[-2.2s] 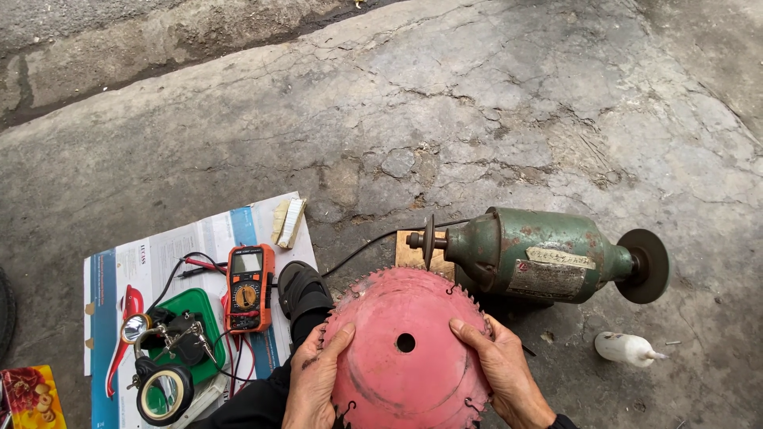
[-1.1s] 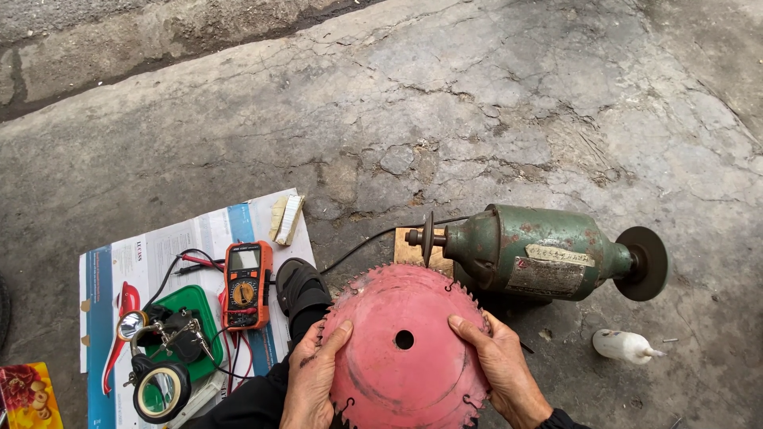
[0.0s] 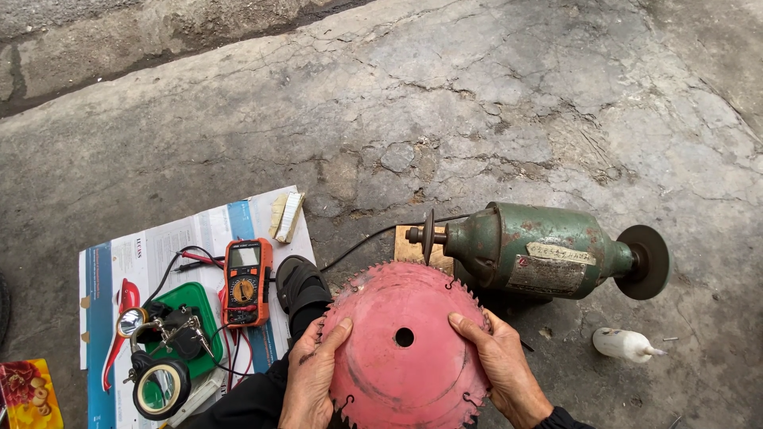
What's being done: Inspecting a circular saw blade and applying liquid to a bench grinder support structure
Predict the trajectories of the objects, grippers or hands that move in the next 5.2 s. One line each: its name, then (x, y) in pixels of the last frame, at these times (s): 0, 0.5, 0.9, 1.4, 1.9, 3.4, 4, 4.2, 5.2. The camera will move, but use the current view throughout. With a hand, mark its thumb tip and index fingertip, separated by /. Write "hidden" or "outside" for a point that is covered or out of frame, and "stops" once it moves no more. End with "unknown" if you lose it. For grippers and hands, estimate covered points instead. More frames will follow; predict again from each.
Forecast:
red circular saw blade: (405, 346) (404, 346) (404, 346) (405, 346) (391, 363) (409, 369) (409, 352) (407, 350) (406, 346)
left hand: (347, 319)/(341, 310) (346, 319)/(340, 311) (346, 319)/(339, 310) (347, 320)/(339, 311) (339, 380)/(326, 365) (340, 357)/(332, 338) (354, 334)/(336, 316) (358, 330)/(338, 312) (356, 325)/(339, 306)
right hand: (452, 316)/(451, 310) (452, 316)/(451, 312) (452, 317)/(452, 312) (452, 316)/(451, 310) (443, 350)/(433, 331) (458, 351)/(444, 337) (458, 324)/(456, 319) (456, 320)/(455, 316) (455, 317)/(456, 316)

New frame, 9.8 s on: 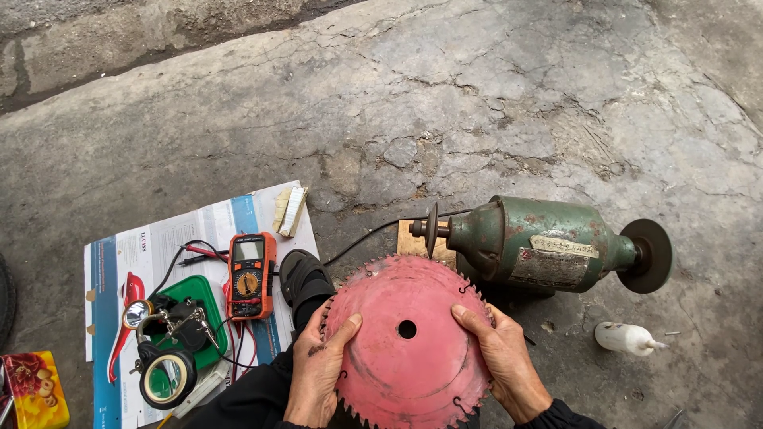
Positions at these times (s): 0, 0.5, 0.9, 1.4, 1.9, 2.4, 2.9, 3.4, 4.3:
red circular saw blade: (408, 340) (407, 340) (407, 340) (413, 354) (392, 381) (393, 382) (407, 367) (418, 367) (407, 346)
left hand: (359, 312)/(336, 296) (358, 313)/(339, 296) (358, 313)/(339, 296) (353, 354)/(336, 337) (373, 417)/(362, 375) (360, 409)/(336, 373) (363, 378)/(347, 355) (389, 399)/(376, 359) (351, 332)/(335, 320)
right hand: (457, 308)/(456, 307) (456, 308)/(457, 307) (457, 308)/(456, 306) (464, 333)/(460, 325) (431, 370)/(429, 362) (439, 368)/(434, 360) (453, 332)/(437, 319) (464, 334)/(438, 321) (457, 315)/(459, 322)

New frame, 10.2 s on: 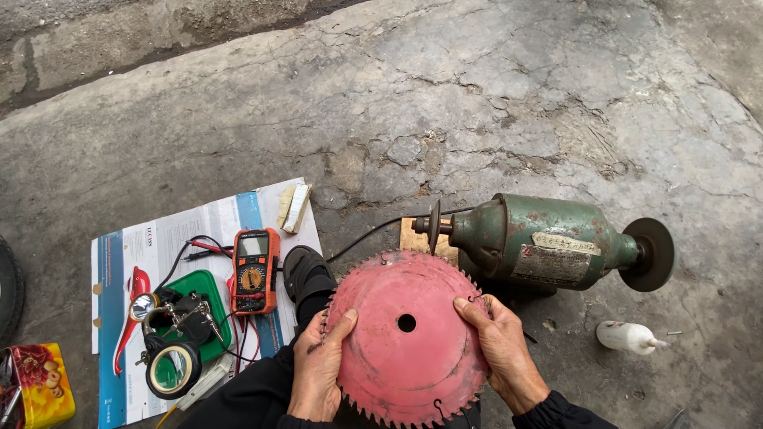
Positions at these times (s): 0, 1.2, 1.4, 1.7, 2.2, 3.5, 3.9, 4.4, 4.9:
red circular saw blade: (407, 335) (410, 342) (400, 357) (393, 377) (389, 385) (414, 338) (412, 336) stops
left hand: (352, 310)/(348, 302) (351, 323)/(349, 316) (349, 377)/(334, 362) (367, 412)/(344, 390) (360, 414)/(339, 391) (350, 311)/(351, 309) (354, 314)/(348, 309) (360, 308)/(349, 299) (360, 309)/(349, 296)
right hand: (458, 301)/(478, 318) (464, 311)/(477, 328) (454, 330)/(467, 350) (432, 354)/(422, 350) (428, 362)/(422, 360) (461, 310)/(462, 308) (461, 307)/(463, 309) (458, 302)/(466, 309) (457, 301)/(462, 305)

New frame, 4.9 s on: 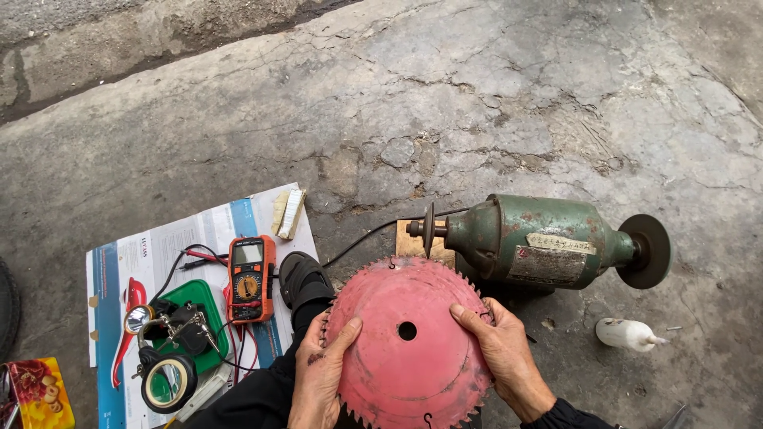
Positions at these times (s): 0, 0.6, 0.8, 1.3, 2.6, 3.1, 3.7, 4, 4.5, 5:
left hand: (356, 318)/(345, 305) (355, 317)/(345, 306) (355, 316)/(344, 306) (355, 315)/(344, 304) (354, 315)/(343, 306) (353, 316)/(344, 304) (353, 316)/(344, 304) (354, 316)/(344, 303) (354, 316)/(345, 305) (350, 351)/(333, 329)
right hand: (454, 307)/(460, 311) (455, 308)/(464, 314) (455, 308)/(463, 313) (454, 307)/(456, 306) (453, 304)/(455, 302) (454, 305)/(455, 303) (453, 305)/(454, 300) (453, 304)/(454, 301) (454, 305)/(455, 304) (463, 326)/(460, 322)

